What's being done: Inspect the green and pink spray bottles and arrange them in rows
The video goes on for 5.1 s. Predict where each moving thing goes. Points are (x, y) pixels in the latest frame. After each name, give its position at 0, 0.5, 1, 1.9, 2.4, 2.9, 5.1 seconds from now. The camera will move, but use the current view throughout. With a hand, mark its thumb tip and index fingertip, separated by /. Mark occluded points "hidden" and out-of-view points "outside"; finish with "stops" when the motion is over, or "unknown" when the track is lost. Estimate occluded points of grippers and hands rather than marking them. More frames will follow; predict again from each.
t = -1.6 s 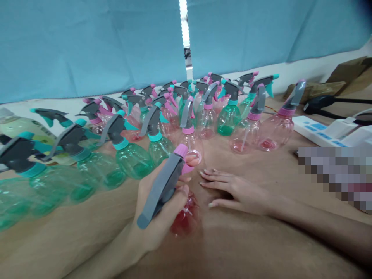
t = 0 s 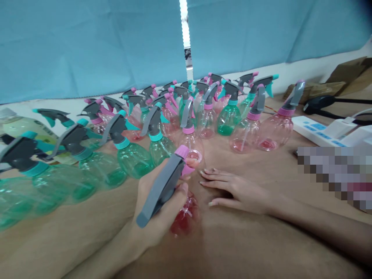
left hand: (185, 184)/(189, 179) (189, 181)/(197, 169) (191, 184)/(197, 170) (186, 187)/(191, 179) unknown

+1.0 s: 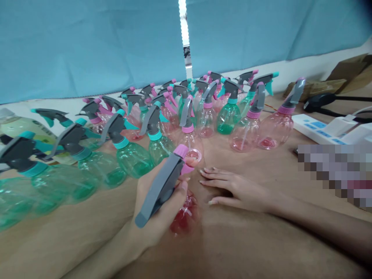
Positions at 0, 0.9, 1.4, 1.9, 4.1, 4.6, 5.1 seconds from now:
left hand: (190, 183)/(196, 169) (185, 186)/(191, 178) unknown

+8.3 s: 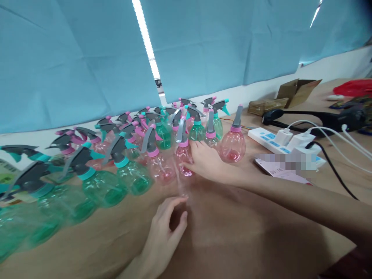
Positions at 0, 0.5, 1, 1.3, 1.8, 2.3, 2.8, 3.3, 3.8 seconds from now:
pink spray bottle with grey trigger head: (212, 139) (212, 139) (212, 139) (210, 145) (215, 161) (157, 224) (127, 244) (118, 242) (121, 243)
left hand: (182, 212)/(187, 202) (183, 212)/(189, 204) (185, 212)/(190, 205) (184, 212)/(189, 204) (183, 207)/(186, 199) (157, 230)/(143, 187) (129, 215)/(131, 190) (132, 220)/(142, 194) (131, 221)/(141, 194)
right hand: (185, 163)/(188, 150) (194, 161)/(196, 145) (215, 149)/(219, 134) (207, 150)/(212, 135) (208, 175)/(213, 152) (143, 264)/(160, 215) outside/(131, 223) (171, 226)/(165, 207) (173, 226)/(167, 209)

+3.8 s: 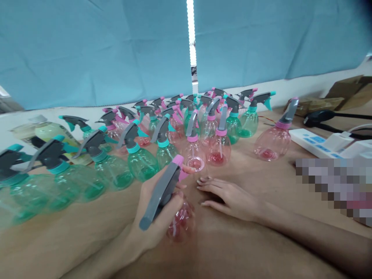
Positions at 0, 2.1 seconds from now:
left hand: (180, 191)/(189, 168) (181, 193)/(186, 188)

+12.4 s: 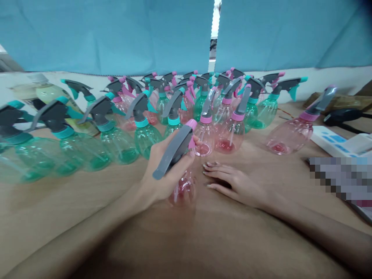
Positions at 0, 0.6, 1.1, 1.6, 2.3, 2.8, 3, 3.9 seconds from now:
pink spray bottle with grey trigger head: (180, 174) (179, 175) (179, 175) (197, 178) (280, 162) (266, 131) (263, 127) (261, 122)
left hand: (193, 152)/(190, 152) (190, 152)/(189, 154) (194, 152)/(195, 148) (209, 151)/(211, 142) (288, 166)/(273, 122) (234, 175)/(246, 162) (237, 180)/(255, 172) (234, 176)/(246, 172)
right hand: (211, 187)/(203, 176) (211, 186)/(203, 172) (210, 189)/(203, 170) (211, 202)/(207, 167) (268, 181)/(270, 153) (255, 145)/(268, 122) (253, 140)/(264, 117) (309, 129)/(310, 129)

